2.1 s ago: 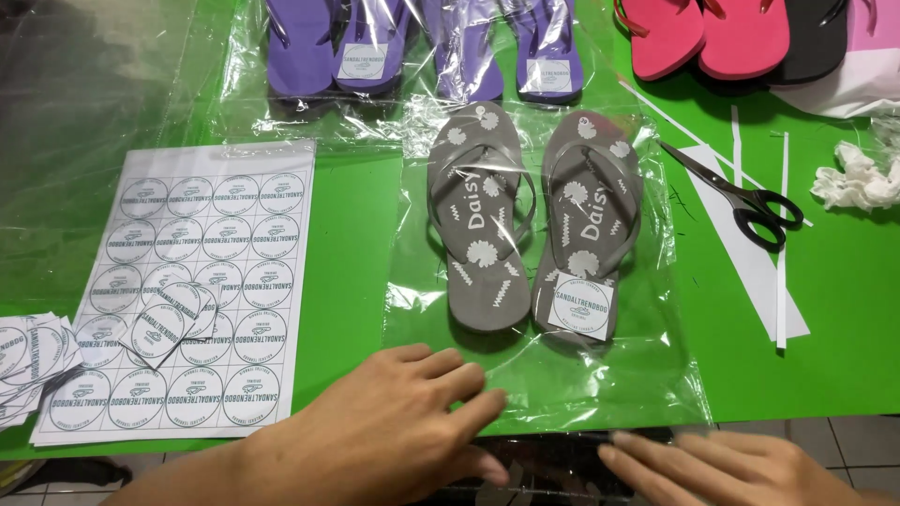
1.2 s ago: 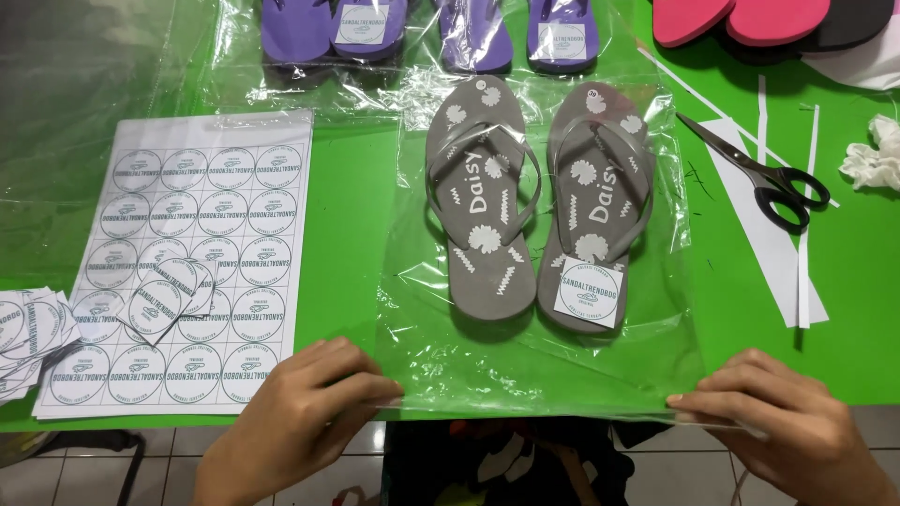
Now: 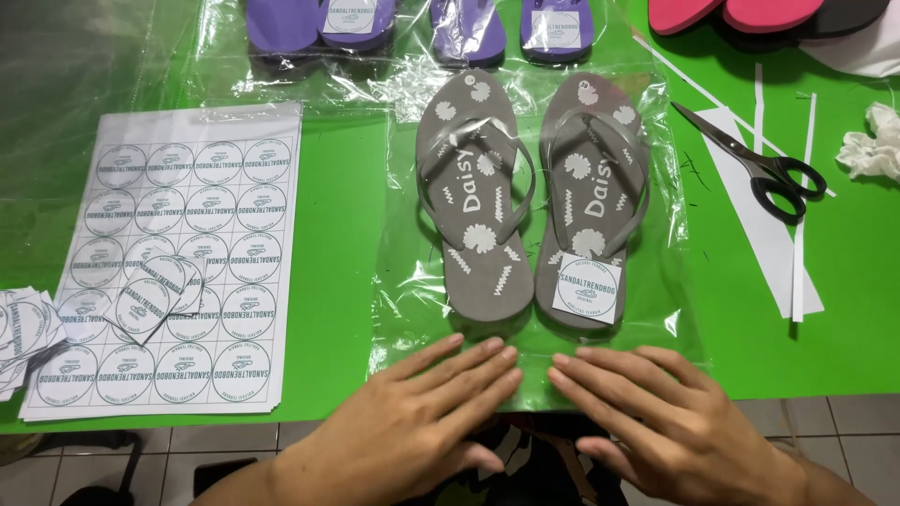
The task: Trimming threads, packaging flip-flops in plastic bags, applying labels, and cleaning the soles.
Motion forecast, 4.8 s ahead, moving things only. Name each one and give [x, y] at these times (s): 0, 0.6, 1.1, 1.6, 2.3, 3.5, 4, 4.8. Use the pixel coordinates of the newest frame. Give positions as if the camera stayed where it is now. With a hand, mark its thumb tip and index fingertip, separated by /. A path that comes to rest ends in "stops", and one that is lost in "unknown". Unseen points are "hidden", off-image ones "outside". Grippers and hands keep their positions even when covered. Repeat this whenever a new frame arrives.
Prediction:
bagged grey Daisy flip-flops: [534, 225] [530, 221] [535, 233] outside outside stops
left hand: [505, 472]/[523, 375] [379, 345]/[399, 338] [413, 215]/[431, 176] outside outside [477, 205]/[455, 109] [506, 238]/[440, 144] [504, 202]/[549, 163]
right hand: [573, 444]/[557, 379] [738, 343]/[704, 302] [666, 216]/[655, 192] outside outside [805, 58]/[814, 89] [730, 106]/[742, 133] [636, 208]/[639, 175]

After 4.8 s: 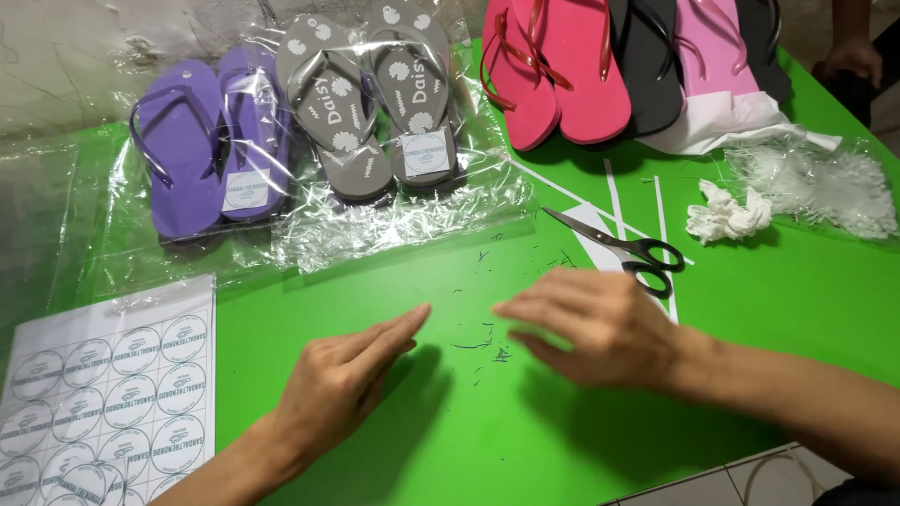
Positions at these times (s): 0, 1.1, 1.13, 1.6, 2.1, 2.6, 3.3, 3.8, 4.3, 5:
left hand: [398, 349]/[423, 316] [346, 380]/[363, 347] [343, 373]/[362, 340] [322, 395]/[343, 361] [381, 405]/[393, 359] [346, 373]/[372, 338] [297, 355]/[334, 330] [283, 361]/[320, 344] [302, 369]/[331, 330] [601, 336]/[676, 326]
right hand: [509, 337]/[499, 314] [451, 472]/[410, 374] [444, 496]/[394, 415] [430, 368]/[408, 296] [494, 316]/[469, 304] [502, 490]/[438, 442] [426, 368]/[412, 272] [334, 341]/[320, 274] [444, 351]/[434, 284] [520, 297]/[482, 256]

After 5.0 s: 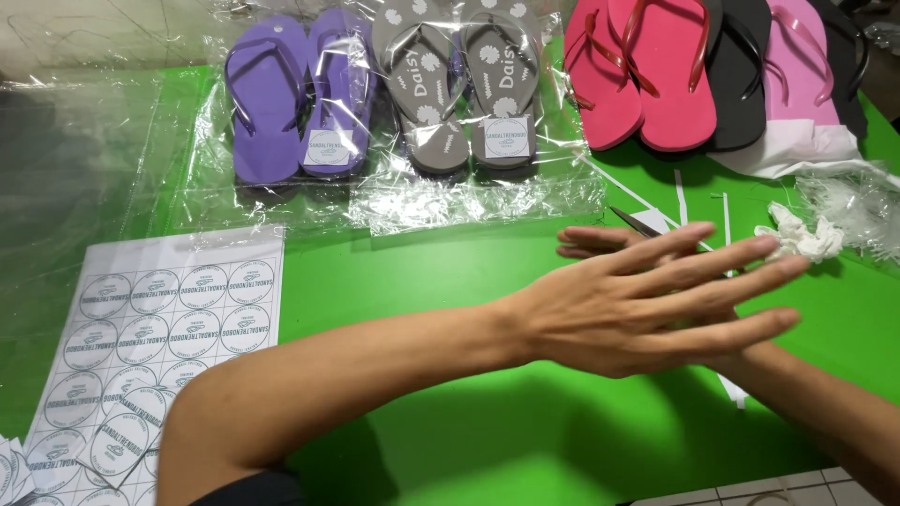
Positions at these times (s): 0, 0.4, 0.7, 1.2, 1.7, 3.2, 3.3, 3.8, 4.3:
red flip-flop with size sticker: [671, 63] [671, 63] [671, 63] [671, 63] [663, 50] [518, 359] [516, 358] [512, 361] [530, 348]
plain red flip-flop: [600, 74] [600, 74] [600, 74] [600, 74] [594, 64] [438, 384] [436, 384] [397, 381] [400, 373]
crumpled white tissue: [802, 233] [802, 233] [802, 233] [802, 233] [802, 233] [802, 233] [778, 241] [583, 269] [518, 284]
left hand: [700, 327]/[781, 326] [665, 341]/[719, 264] [716, 313]/[775, 327] [619, 340]/[655, 304] [613, 327]/[635, 290] [423, 309]/[423, 255] [415, 308]/[427, 260] [493, 357]/[461, 291] [488, 334]/[484, 265]
right hand: [623, 279]/[579, 238] outside/[750, 131] [706, 228]/[639, 219] [710, 87]/[718, 53] [622, 47]/[631, 13] [769, 252]/[801, 197] [780, 259]/[784, 226] [621, 293]/[604, 263] [545, 301]/[528, 286]

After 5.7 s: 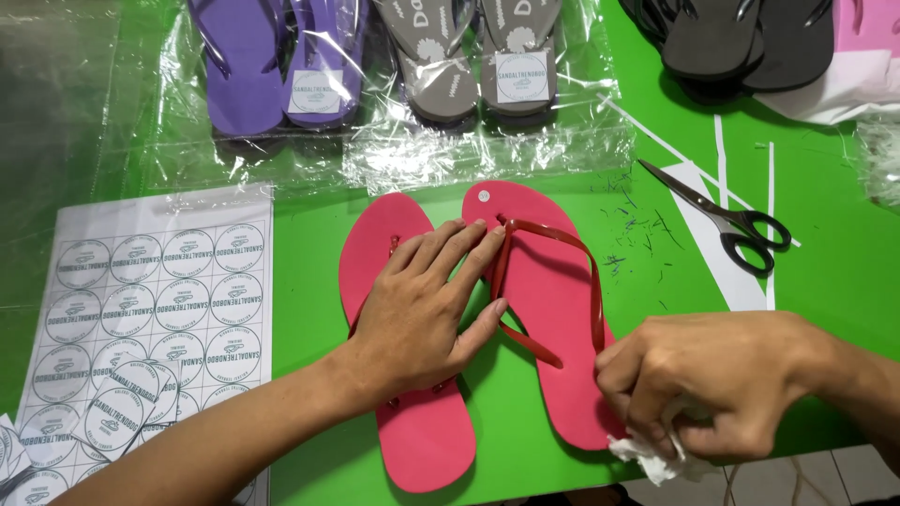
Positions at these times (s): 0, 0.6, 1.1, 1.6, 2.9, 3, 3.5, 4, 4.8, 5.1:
red flip-flop with size sticker: [548, 312] [547, 314] [541, 321] [519, 326] [517, 330] [518, 331] [515, 330] [516, 324] [516, 321] [523, 324]
crumpled white tissue: [661, 450] [588, 198] [559, 236] [546, 262] [539, 212] [537, 213] [529, 217] [528, 232] [547, 208] [520, 229]
left hand: [504, 304]/[500, 228] [491, 303]/[490, 232] [487, 305]/[492, 236] [482, 320]/[518, 243] [478, 313]/[489, 289] [481, 311]/[487, 290] [478, 309]/[491, 282] [481, 302]/[491, 274] [475, 297]/[490, 270] [467, 306]/[505, 276]
right hand: [691, 438]/[671, 460] [595, 247]/[592, 190] [582, 259]/[563, 233] [563, 298]/[543, 275] [562, 245]/[539, 212] [565, 240]/[543, 212] [555, 252]/[529, 219] [558, 264]/[530, 240] [573, 245]/[565, 206] [556, 267]/[518, 248]

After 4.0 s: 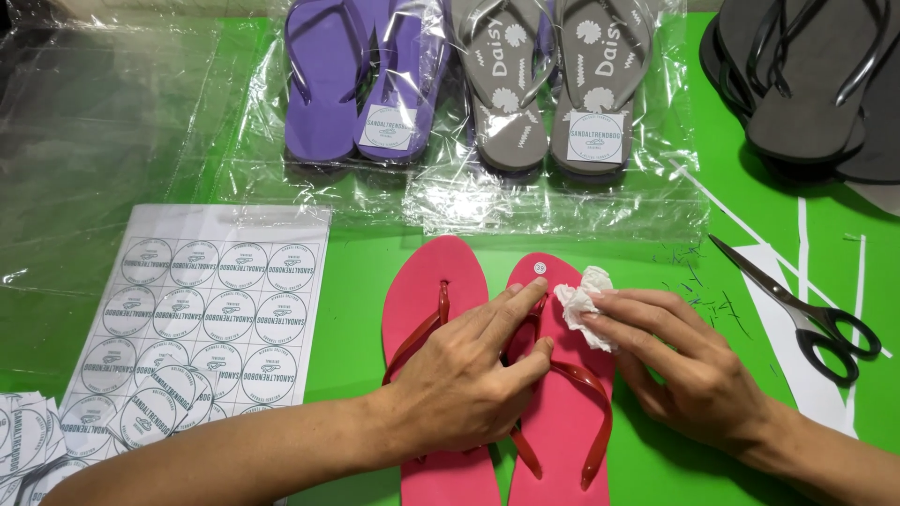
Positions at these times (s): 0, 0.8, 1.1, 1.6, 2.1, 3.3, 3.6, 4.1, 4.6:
red flip-flop with size sticker: [560, 398] [562, 394] [570, 399] [580, 413] [589, 415] [594, 395] [567, 367] [556, 370] [553, 386]
crumpled white tissue: [586, 305] [609, 281] [578, 300] [595, 272] [575, 293] [600, 281] [621, 284] [633, 297] [595, 351]
left hand: [528, 373]/[543, 345] [523, 366]/[543, 341] [512, 374]/[558, 350] [520, 379]/[572, 371] [528, 380]/[593, 361] [537, 406]/[575, 345] [530, 362]/[550, 317] [487, 321]/[554, 287] [500, 399]/[603, 314]
right hand: [614, 344]/[588, 315] [631, 323]/[630, 284] [611, 346]/[573, 320] [611, 326]/[590, 283] [591, 358]/[571, 311] [631, 327]/[610, 293] [657, 317]/[638, 296] [672, 329]/[666, 296] [636, 373]/[628, 350]

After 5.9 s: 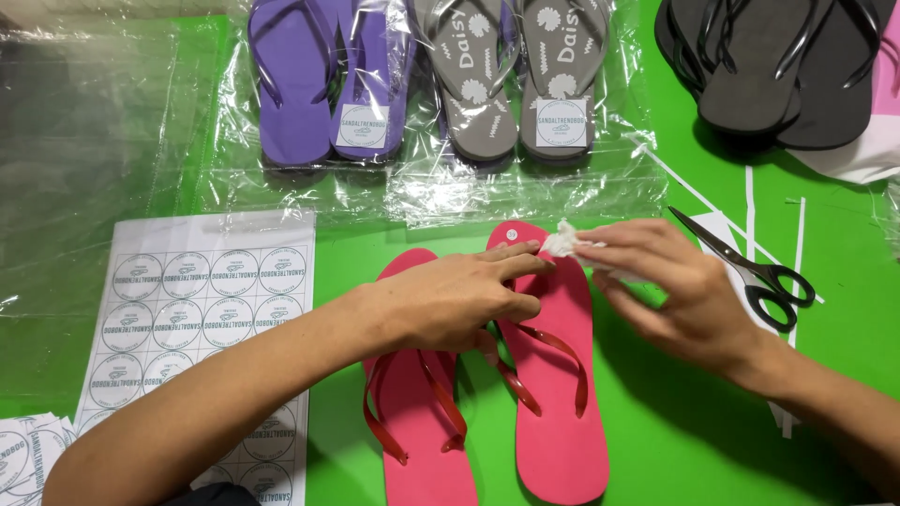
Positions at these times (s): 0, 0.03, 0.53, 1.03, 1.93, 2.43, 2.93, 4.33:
red flip-flop with size sticker: [548, 358] [549, 359] [556, 363] [563, 364] [574, 369] stops
plain red flip-flop: [419, 394] [419, 394] [419, 394] [419, 394] [419, 394] [445, 393] [451, 382] [446, 376]
crumpled white tissue: [565, 242] [562, 249] [620, 371] [638, 327] [666, 257] [460, 276] [471, 358] hidden
left hand: [482, 347]/[497, 322] [484, 349]/[497, 322] [486, 367]/[535, 312] [530, 374]/[557, 320] [450, 304]/[421, 281] [452, 330]/[427, 321] [442, 327]/[421, 318] [438, 321]/[419, 315]
right hand: [600, 282]/[577, 249] [593, 298]/[570, 264] [642, 397]/[612, 387] unknown

